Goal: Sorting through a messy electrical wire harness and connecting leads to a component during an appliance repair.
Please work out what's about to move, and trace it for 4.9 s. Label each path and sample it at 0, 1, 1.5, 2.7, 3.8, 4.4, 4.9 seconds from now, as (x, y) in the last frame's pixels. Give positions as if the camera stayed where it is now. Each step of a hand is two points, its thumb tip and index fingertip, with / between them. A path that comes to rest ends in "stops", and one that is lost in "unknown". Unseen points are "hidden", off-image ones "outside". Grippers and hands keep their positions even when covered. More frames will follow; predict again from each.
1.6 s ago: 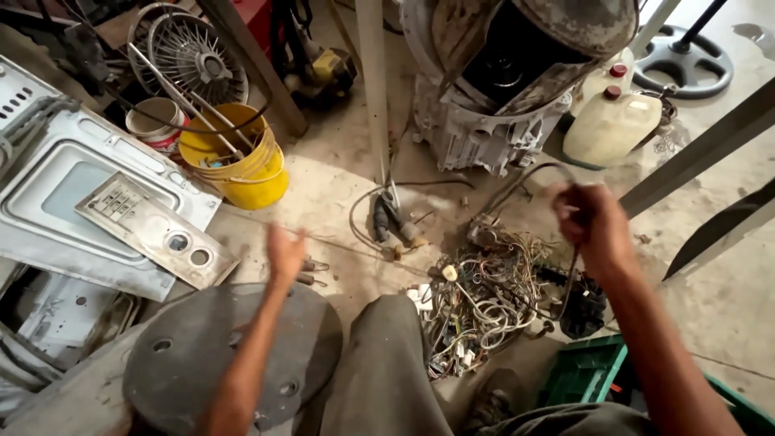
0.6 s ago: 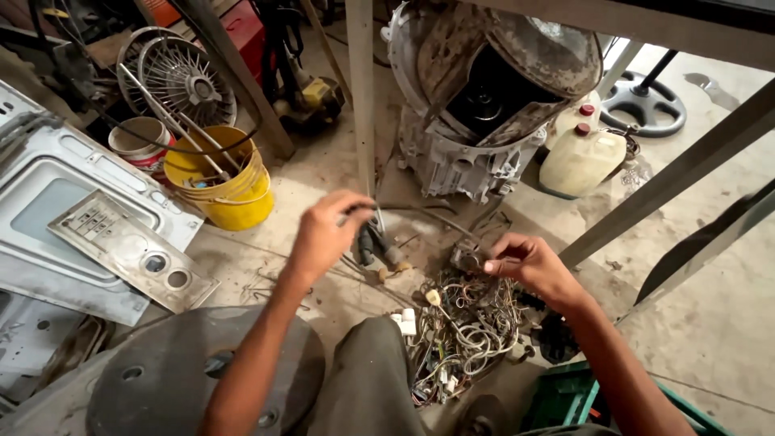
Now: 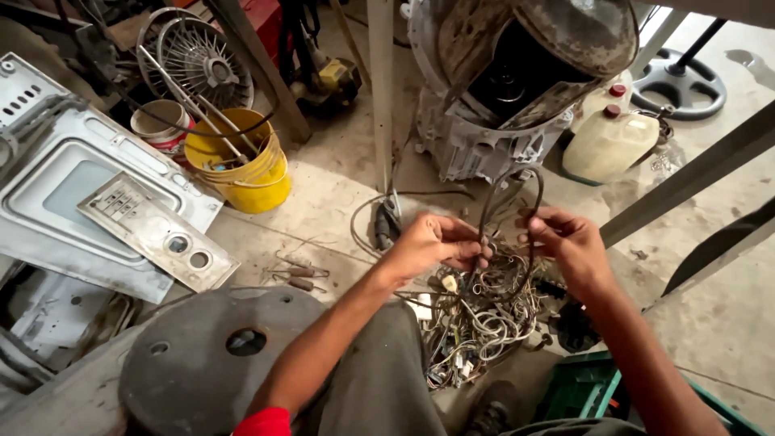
dark grey cable: (515, 172) (487, 217) (567, 221) (555, 290) (544, 265) (522, 255) (441, 223)
left hand: (484, 246)/(483, 236) (484, 210)/(484, 199) (518, 242)/(520, 219) (462, 330)/(470, 319) (439, 258)/(445, 249) (368, 252)/(370, 264) (441, 215)/(454, 230)
right hand: (531, 221)/(528, 218) (481, 256)/(479, 259) (534, 227)/(533, 230) (667, 194)/(672, 190) (674, 202)/(687, 192) (653, 196)/(646, 197) (462, 288)/(430, 250)

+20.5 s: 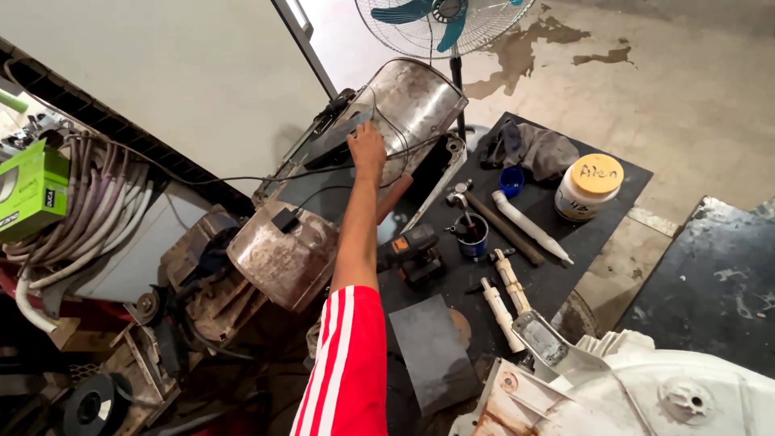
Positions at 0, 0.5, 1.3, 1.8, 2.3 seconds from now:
left hand: (376, 142)/(372, 137) (379, 139)/(374, 134) (456, 309)/(462, 294) (429, 356)/(434, 338) outside

